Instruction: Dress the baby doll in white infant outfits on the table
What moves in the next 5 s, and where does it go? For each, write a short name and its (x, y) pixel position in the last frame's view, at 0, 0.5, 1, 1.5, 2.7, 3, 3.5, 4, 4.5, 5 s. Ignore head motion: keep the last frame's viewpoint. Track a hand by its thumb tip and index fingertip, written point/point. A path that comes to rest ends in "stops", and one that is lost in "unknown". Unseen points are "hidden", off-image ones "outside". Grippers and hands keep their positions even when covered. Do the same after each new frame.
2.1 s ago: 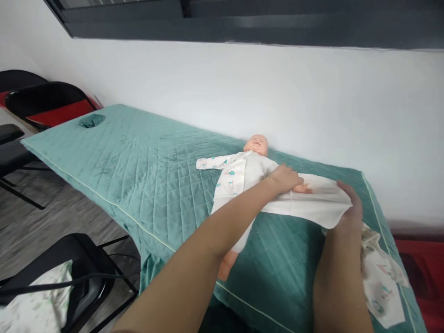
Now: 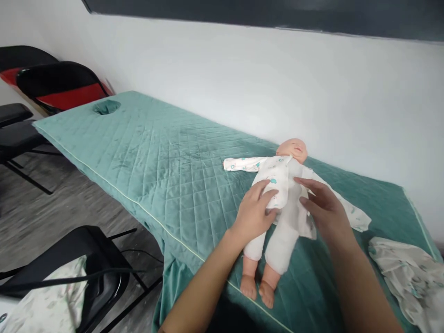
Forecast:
left hand: (273, 209)/(278, 194) (270, 210)/(271, 211) (268, 208)/(274, 207) (264, 204)/(268, 201) (274, 209)/(278, 206) (288, 214)/(290, 212) (229, 169)/(232, 157) (222, 161)/(226, 152) stops
right hand: (299, 197)/(300, 181) (304, 176)/(308, 175) (301, 156)/(302, 163) (285, 192)/(288, 176) (295, 168)/(297, 172) (302, 170)/(304, 173) (298, 171)/(302, 175) (297, 171)/(301, 175) (296, 171)/(299, 175) (297, 170)/(293, 163)

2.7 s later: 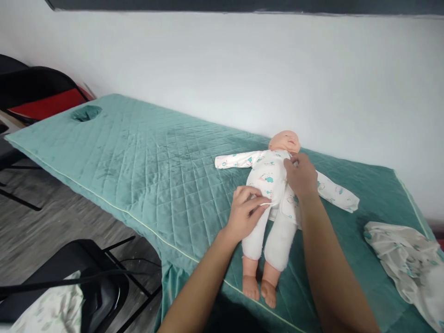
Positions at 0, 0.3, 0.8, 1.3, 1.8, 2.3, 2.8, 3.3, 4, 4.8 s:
left hand: (267, 205)/(272, 202) (281, 209)/(284, 206) (221, 167)/(223, 154) (213, 160)/(216, 149) (216, 158)/(216, 153) (215, 159)/(217, 151) (213, 159)/(217, 153) (211, 158)/(214, 153) (211, 160)/(219, 157) (248, 180)/(253, 185)
right hand: (286, 161)/(289, 165) (294, 162)/(297, 164) (290, 163)/(295, 167) (289, 163)/(293, 167) (288, 163)/(292, 167) (289, 163)/(284, 155) (288, 162)/(286, 153) (285, 161)/(286, 151) (281, 162)/(282, 154) (318, 199)/(316, 200)

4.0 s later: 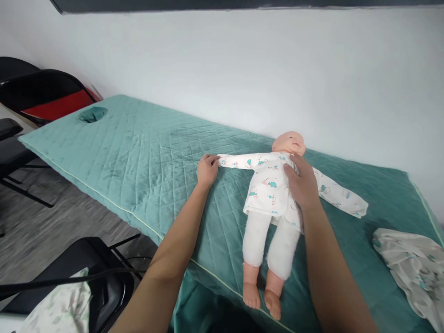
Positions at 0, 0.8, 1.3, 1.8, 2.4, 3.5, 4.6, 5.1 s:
baby doll: (275, 193) (275, 193) (282, 191) (289, 186) stops
white printed baby shirt: (276, 184) (285, 188) (286, 186) (294, 180) (292, 180) (299, 184) stops
left hand: (214, 162)/(222, 159) (251, 184)/(256, 188) (266, 171)/(268, 171) (265, 163)/(268, 164) (224, 150)/(226, 147) (280, 208)/(283, 199) (251, 192)/(247, 183) (252, 193)/(255, 187)
right hand: (285, 166)/(287, 156) (324, 204)/(322, 204) unknown

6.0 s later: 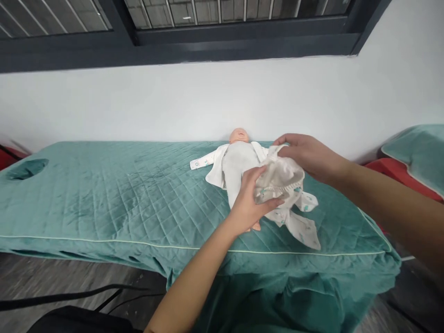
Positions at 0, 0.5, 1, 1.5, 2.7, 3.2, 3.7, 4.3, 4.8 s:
white printed baby pants: (286, 190) (229, 177) (230, 178) (228, 188) (238, 189) (233, 194) (240, 194) (241, 200) (241, 206)
left hand: (283, 203)/(269, 170) (196, 131)/(197, 119) (193, 148)/(202, 150) (215, 150)/(228, 157) (248, 183)/(242, 184) (234, 171)/(237, 166) (243, 187)/(244, 177) (234, 181)/(243, 175) (238, 184)/(245, 181)
right hand: (274, 155)/(271, 152) (257, 143)/(239, 142) (226, 129)/(238, 141) (224, 146)/(230, 156) (236, 152)/(240, 163) (238, 185)/(236, 177) (249, 170)/(245, 168) (248, 171)/(242, 167) (247, 200)/(245, 200)

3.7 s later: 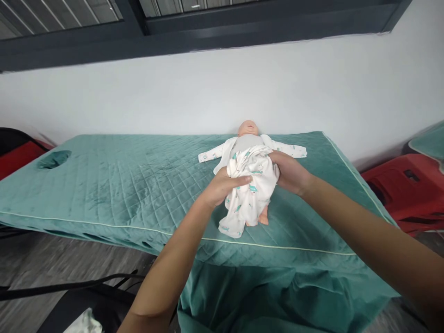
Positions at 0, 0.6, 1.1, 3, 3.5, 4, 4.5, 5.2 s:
white printed baby pants: (248, 186) (250, 192) (249, 198) (256, 192) (255, 189) (248, 188) (243, 184) (243, 186)
left hand: (252, 179)/(253, 169) (243, 173)/(252, 168) (247, 176)/(254, 173) (260, 180)/(263, 174) (254, 173)/(258, 168) (240, 171)/(239, 170) (238, 180)/(239, 172) (233, 173)/(235, 170)
right hand: (259, 162)/(254, 160) (258, 162)/(252, 159) (255, 192)/(253, 193) unknown

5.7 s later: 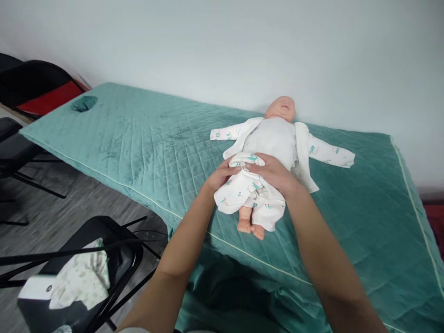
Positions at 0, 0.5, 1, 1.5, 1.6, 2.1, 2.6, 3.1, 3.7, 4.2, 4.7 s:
white printed baby pants: (250, 190) (254, 189) (253, 192) (257, 207) (261, 211) (260, 219) (253, 217) (254, 218) (250, 206) (250, 199) (248, 193)
left hand: (243, 169)/(248, 158) (244, 177)/(249, 162) (240, 174)/(245, 162) (245, 197)/(249, 192) (249, 205)/(253, 200) (242, 230)/(244, 222) (231, 226)/(231, 228) (234, 223)/(234, 226) (227, 197)/(227, 200) (232, 178)/(234, 180) (237, 170)/(238, 168)
right hand: (246, 168)/(245, 165) (254, 174)/(249, 162) (246, 173)/(247, 170) (250, 184)/(249, 180) (254, 184)/(249, 182) (257, 188)/(253, 189) (254, 193)/(255, 193) (253, 194)/(254, 193) (248, 190)/(253, 190) (246, 193)/(243, 184) (246, 182)/(246, 177)

